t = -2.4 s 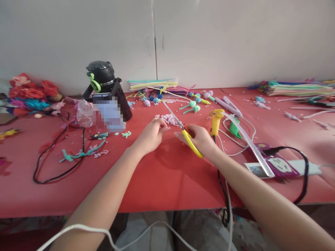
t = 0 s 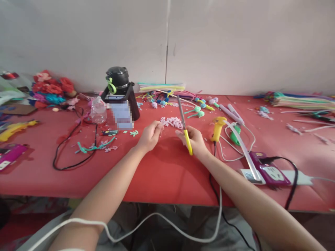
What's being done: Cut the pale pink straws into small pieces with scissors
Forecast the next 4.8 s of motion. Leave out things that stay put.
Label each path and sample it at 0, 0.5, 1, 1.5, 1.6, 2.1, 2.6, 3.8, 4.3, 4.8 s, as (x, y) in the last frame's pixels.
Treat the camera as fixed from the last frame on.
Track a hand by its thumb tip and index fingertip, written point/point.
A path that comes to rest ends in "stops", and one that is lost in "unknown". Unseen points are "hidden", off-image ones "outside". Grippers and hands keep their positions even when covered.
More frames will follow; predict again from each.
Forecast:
yellow-handled scissors: (185, 128) (182, 131) (188, 132) (193, 155) (195, 155) (195, 155) (195, 156) (193, 155) stops
small bunch of pale pink straw pieces: (162, 125) (167, 125) (163, 140) (161, 149) (160, 150) (162, 135) (160, 143) (163, 142) stops
left hand: (162, 125)/(162, 131) (169, 125)/(168, 132) (163, 143)/(162, 145) (160, 147)/(157, 155) (159, 147)/(157, 154) (161, 134)/(160, 141) (160, 141)/(156, 149) (163, 141)/(160, 147) stops
right hand: (175, 133)/(185, 137) (174, 136)/(185, 137) (177, 136)/(189, 139) (184, 166)/(204, 164) (188, 167)/(210, 165) (189, 164)/(208, 163) (189, 166)/(209, 164) (187, 164)/(207, 163) stops

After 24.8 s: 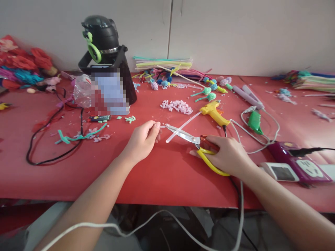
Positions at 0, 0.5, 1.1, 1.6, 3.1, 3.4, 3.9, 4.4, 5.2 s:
small bunch of pale pink straw pieces: (162, 127) (162, 127) (162, 127) (162, 127) (161, 127) (162, 127) (162, 127) (144, 136) hidden
left hand: (160, 123)/(158, 138) (162, 124)/(159, 138) (161, 124)/(158, 137) (161, 124)/(159, 137) (160, 123)/(157, 138) (160, 123)/(157, 138) (161, 124)/(158, 138) (145, 131)/(140, 141) (197, 118)/(190, 120)

